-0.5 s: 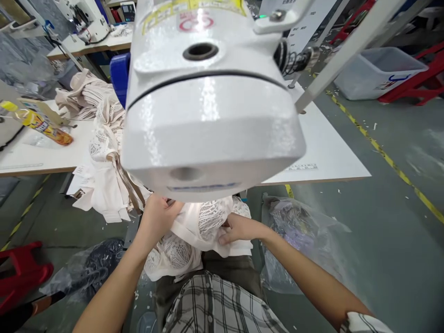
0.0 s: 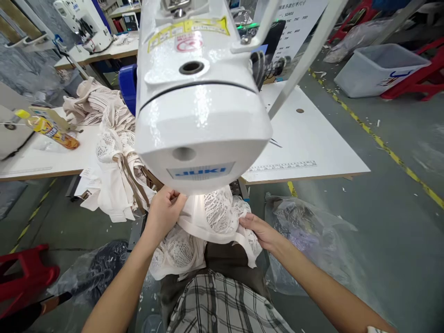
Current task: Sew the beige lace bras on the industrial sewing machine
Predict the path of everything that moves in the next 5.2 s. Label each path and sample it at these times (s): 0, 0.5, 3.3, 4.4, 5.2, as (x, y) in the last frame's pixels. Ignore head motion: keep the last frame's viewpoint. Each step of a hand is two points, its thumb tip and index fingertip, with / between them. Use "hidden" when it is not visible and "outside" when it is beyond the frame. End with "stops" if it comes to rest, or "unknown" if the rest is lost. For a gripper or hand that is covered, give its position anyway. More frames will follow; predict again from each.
beige lace bra: (212, 216) (225, 279) (248, 202) (202, 199) (221, 211)
left hand: (183, 195)/(175, 205) (269, 311)/(252, 261) (191, 196)/(181, 206) (190, 190)/(189, 196) (205, 240)/(187, 216)

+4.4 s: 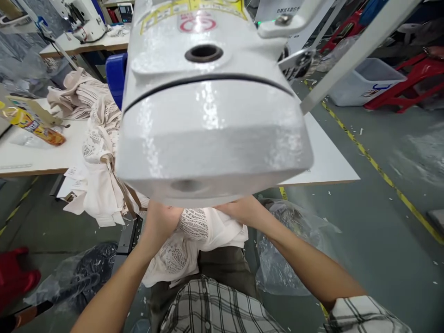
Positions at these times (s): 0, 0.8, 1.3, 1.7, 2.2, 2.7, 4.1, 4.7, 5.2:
beige lace bra: (205, 225) (222, 230) (221, 232) (216, 238) stops
beige lace bra: (173, 260) (173, 260) (173, 260) (173, 260) (148, 281) (201, 320) (209, 228) (208, 225) (218, 228)
left hand: (186, 197)/(184, 203) (199, 249)/(181, 222) (194, 233)/(193, 218) (188, 249)/(184, 232) (149, 272)/(147, 290) (192, 265)/(198, 266) (187, 204)/(180, 216) (180, 201)/(179, 207) (177, 201)/(164, 215)
right hand: (207, 199)/(227, 209) (224, 203)/(237, 215) (232, 213)/(229, 222) (269, 220)/(271, 218) (166, 294)/(164, 269) unknown

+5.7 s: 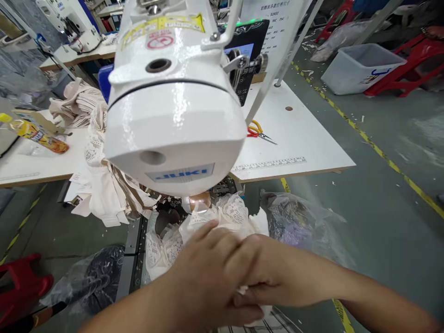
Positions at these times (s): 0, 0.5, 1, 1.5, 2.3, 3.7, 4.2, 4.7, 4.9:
beige lace bra: (219, 227) (200, 213) (197, 209) (204, 209) (212, 204) (198, 210) (210, 214) (221, 226) (220, 223)
left hand: (259, 304)/(254, 265) (186, 198)/(176, 213) (178, 182)/(174, 194) unknown
right hand: (236, 281)/(245, 291) (206, 199)/(211, 203) (204, 193)/(212, 195) (211, 193)/(209, 180) (240, 189)/(235, 188) (207, 194)/(216, 202) (221, 197)/(233, 207) (244, 205)/(246, 213) (269, 205)/(272, 211)

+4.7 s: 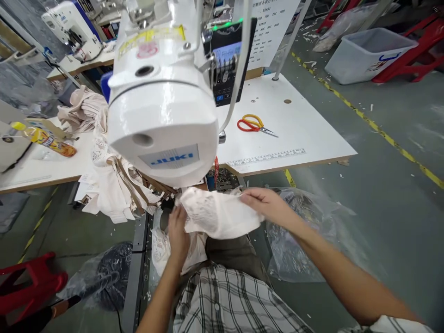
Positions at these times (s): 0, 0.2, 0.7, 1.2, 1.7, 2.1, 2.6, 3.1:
beige lace bra: (216, 213) (217, 212) (205, 219) stops
beige lace bra: (166, 253) (166, 253) (179, 248) (185, 271) (218, 258) (201, 211) (200, 205) (203, 208)
left hand: (187, 223)/(188, 209) (196, 228)/(200, 212) (155, 251)/(153, 257) (176, 247)/(179, 250) (221, 242)/(213, 255) (188, 197)/(179, 211) (182, 192)/(179, 200) (175, 192)/(160, 203)
right hand: (241, 195)/(244, 204) (267, 196)/(272, 202) (211, 217)/(211, 206) unknown

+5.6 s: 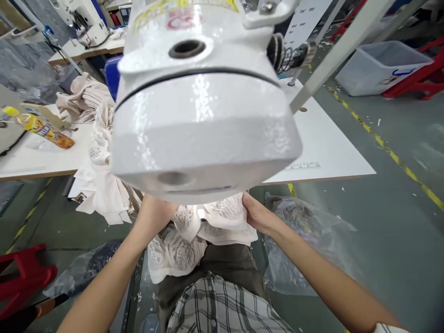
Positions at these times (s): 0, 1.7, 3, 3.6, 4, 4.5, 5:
beige lace bra: (208, 215) (210, 222) (218, 225) (220, 231) stops
beige lace bra: (176, 254) (176, 254) (176, 254) (175, 254) (165, 278) (233, 326) (213, 239)
left hand: (181, 185)/(177, 196) (184, 200)/(177, 211) (187, 234)/(185, 214) (154, 252)/(151, 260) (159, 262)/(161, 274) (232, 269)/(224, 278) (202, 213)/(194, 226)

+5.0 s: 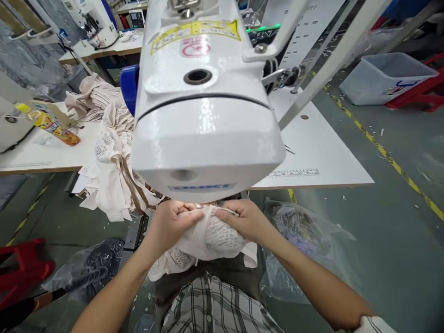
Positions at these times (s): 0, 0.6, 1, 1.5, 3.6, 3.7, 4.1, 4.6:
beige lace bra: (212, 234) (208, 219) (210, 226) (229, 226) (217, 212) (219, 212) (234, 212) (229, 270)
left hand: (202, 212)/(194, 224) (191, 200)/(186, 209) (186, 203)/(164, 213) (181, 205)/(179, 201) unknown
right hand: (214, 210)/(233, 223) (212, 203)/(212, 205) (222, 241)/(215, 238) (251, 228)/(242, 228) (221, 194)/(216, 184) (233, 193)/(217, 185) (243, 202)/(234, 198) (218, 251)/(208, 261)

